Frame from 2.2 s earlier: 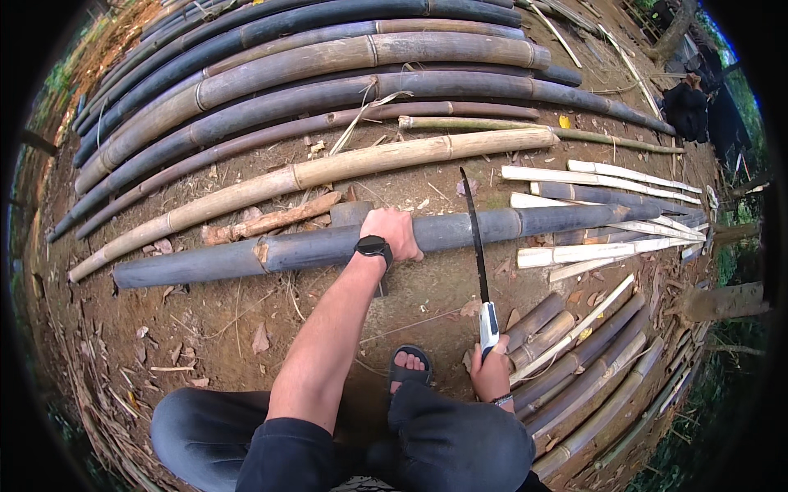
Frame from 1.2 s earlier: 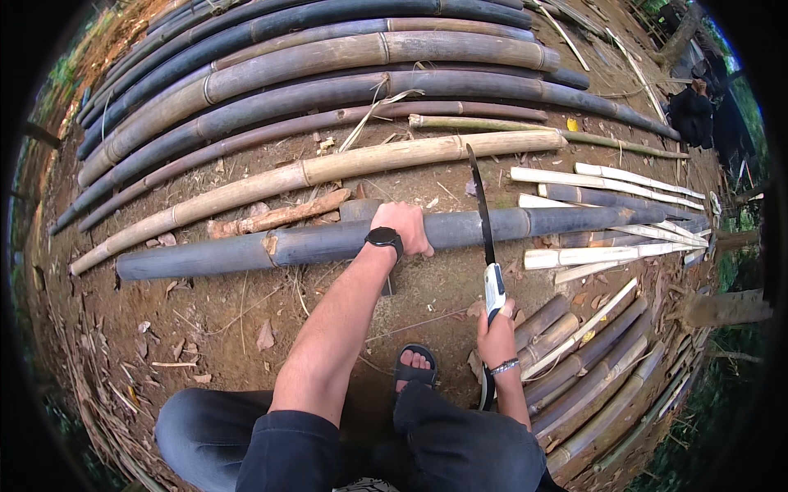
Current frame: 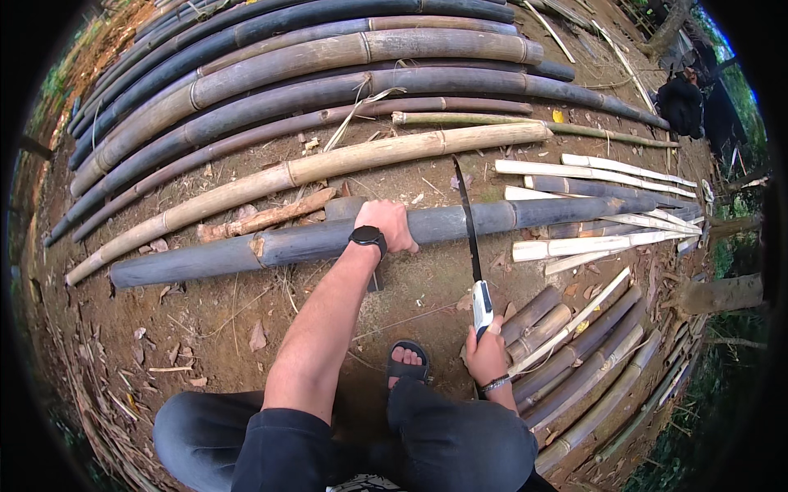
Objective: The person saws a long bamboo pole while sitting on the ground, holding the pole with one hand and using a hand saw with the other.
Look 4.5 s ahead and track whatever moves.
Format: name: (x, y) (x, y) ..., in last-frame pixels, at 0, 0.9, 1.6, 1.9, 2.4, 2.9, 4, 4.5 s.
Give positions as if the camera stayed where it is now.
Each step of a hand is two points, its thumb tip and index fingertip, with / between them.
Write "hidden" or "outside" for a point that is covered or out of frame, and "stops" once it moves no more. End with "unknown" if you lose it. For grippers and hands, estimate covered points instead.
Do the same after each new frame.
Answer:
hand saw with white and black handle: (479, 287) (474, 297) (477, 262) (477, 255) (479, 302) (470, 279) (467, 265) (474, 273)
right hand: (470, 325)/(490, 314) (469, 324)/(486, 318) (470, 301)/(490, 293) (471, 300)/(489, 291) (473, 329)/(492, 322) (468, 321)/(485, 313) (462, 311)/(477, 305) (470, 316)/(486, 307)

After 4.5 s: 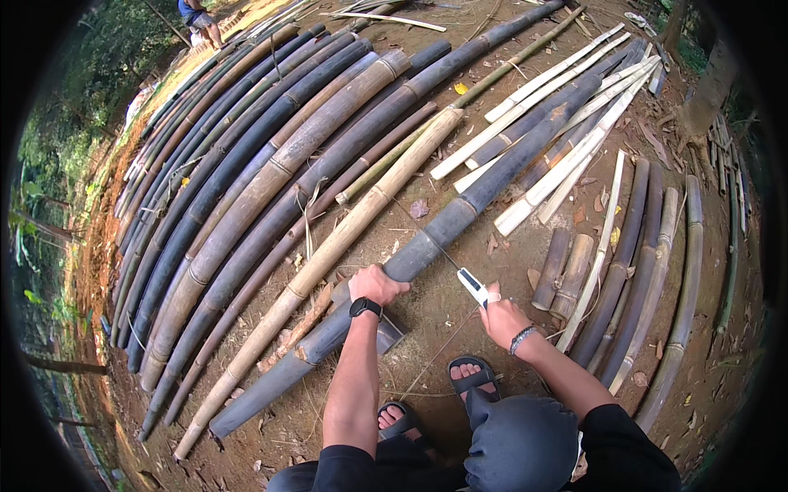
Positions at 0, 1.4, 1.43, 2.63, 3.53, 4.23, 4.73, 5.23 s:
hand saw with white and black handle: (464, 274) (487, 282) (471, 269) (466, 267) (469, 285) (477, 276) (474, 288) (463, 274)
left hand: (408, 284)/(379, 279) (410, 284)/(386, 279) (410, 285)/(386, 280) (412, 286)/(385, 278) (389, 289)/(376, 278) (402, 287)/(385, 278) (391, 287)/(373, 278) (395, 288)/(381, 281)
right hand: (484, 309)/(495, 293) (500, 312)/(509, 287) (497, 311)/(506, 287) (491, 307)/(503, 286) (485, 316)/(497, 298) (493, 314)/(505, 298) (486, 315)/(498, 299) (487, 308)/(499, 293)

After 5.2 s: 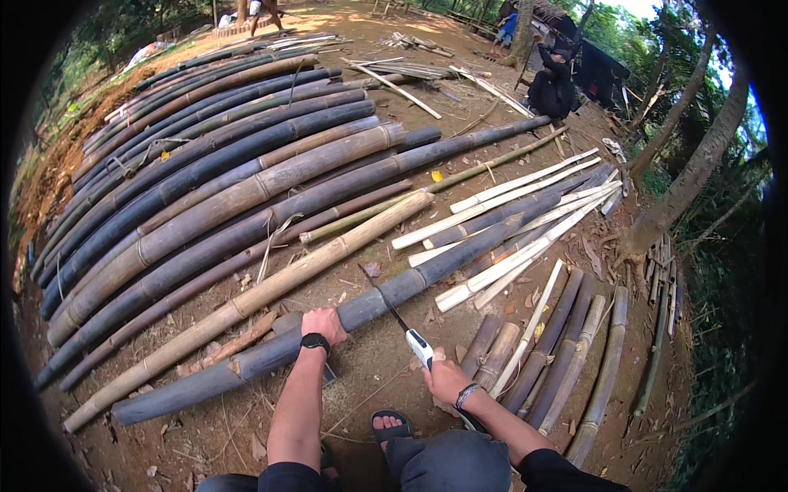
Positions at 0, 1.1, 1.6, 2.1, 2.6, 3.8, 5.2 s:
hand saw with white and black handle: (411, 335) (416, 325) (431, 345) (425, 354) (415, 328) (423, 346) (409, 331)

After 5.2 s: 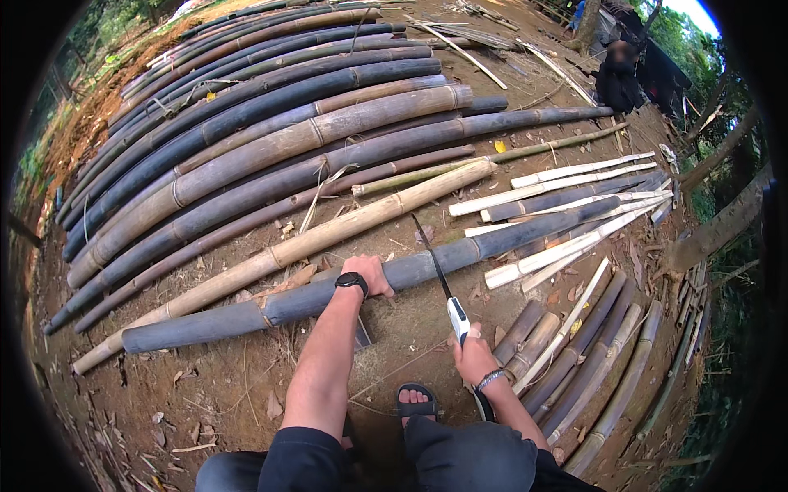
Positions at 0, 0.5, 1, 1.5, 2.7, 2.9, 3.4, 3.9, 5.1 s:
hand saw with white and black handle: (453, 303) (453, 290) (464, 303) (467, 320) (467, 313) (451, 310) (459, 304) (456, 316) (462, 315)
right hand: (459, 344)/(478, 325) (462, 333)/(477, 321) (464, 342)/(480, 330) (463, 348)/(480, 334) (473, 346)/(487, 333) (462, 347)/(477, 335) (464, 350)/(478, 339) stops

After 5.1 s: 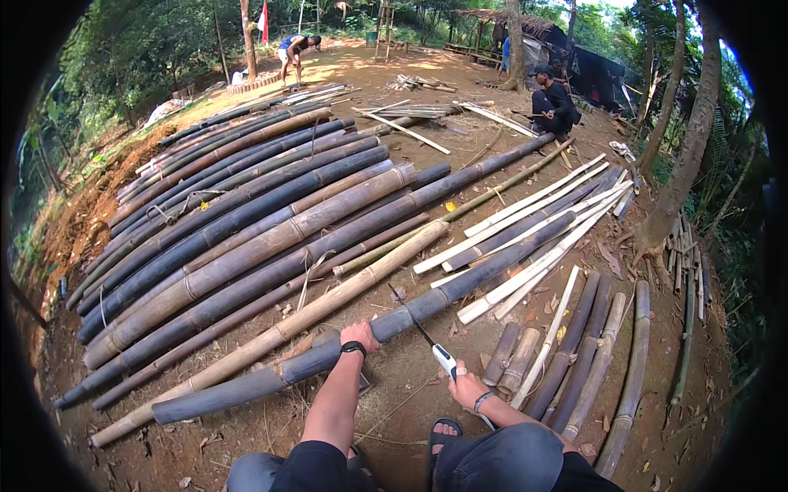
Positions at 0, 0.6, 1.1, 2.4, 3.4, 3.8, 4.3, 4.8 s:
hand saw with white and black handle: (437, 349) (431, 347) (445, 365) (453, 364) (433, 340) (443, 356) (427, 339) (438, 340)
right hand: (450, 380)/(459, 368) (444, 376)/(453, 365) (461, 397)/(470, 383) (462, 390)/(471, 375) (448, 381)/(458, 365) (452, 387)/(462, 372) (444, 376)/(455, 361) (450, 378)/(462, 364)

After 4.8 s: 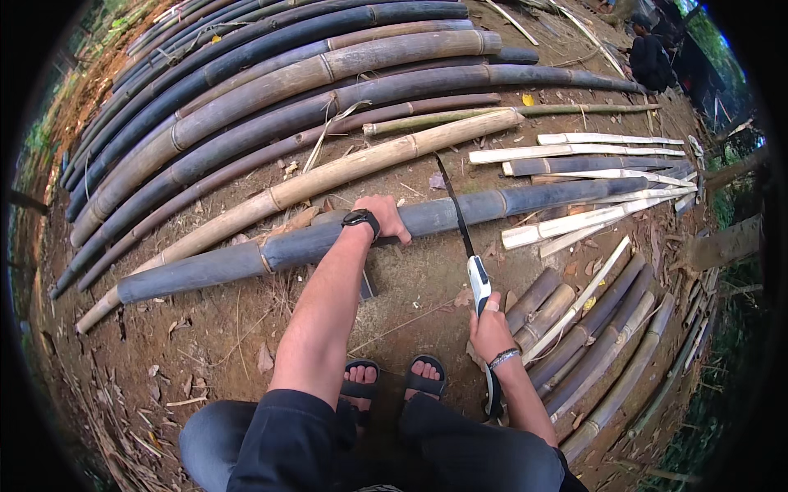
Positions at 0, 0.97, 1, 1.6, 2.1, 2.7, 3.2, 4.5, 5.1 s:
hand saw with white and black handle: (475, 262) (462, 251) (461, 260) (464, 280) (472, 262) (470, 253) (480, 263) (474, 266) (480, 276)
long blue-gray bamboo pole: (415, 220) (408, 216) (405, 217) (398, 219) (418, 225) (415, 227) (418, 229) (408, 227) (411, 228)
right hand: (473, 318)/(492, 305) (467, 316)/(481, 304) (467, 325)/(481, 311) (477, 328)/(487, 308) (480, 323)/(492, 303) (473, 317)/(492, 299) (480, 321)/(499, 304) (485, 319)/(501, 299) (487, 321)/(507, 300)

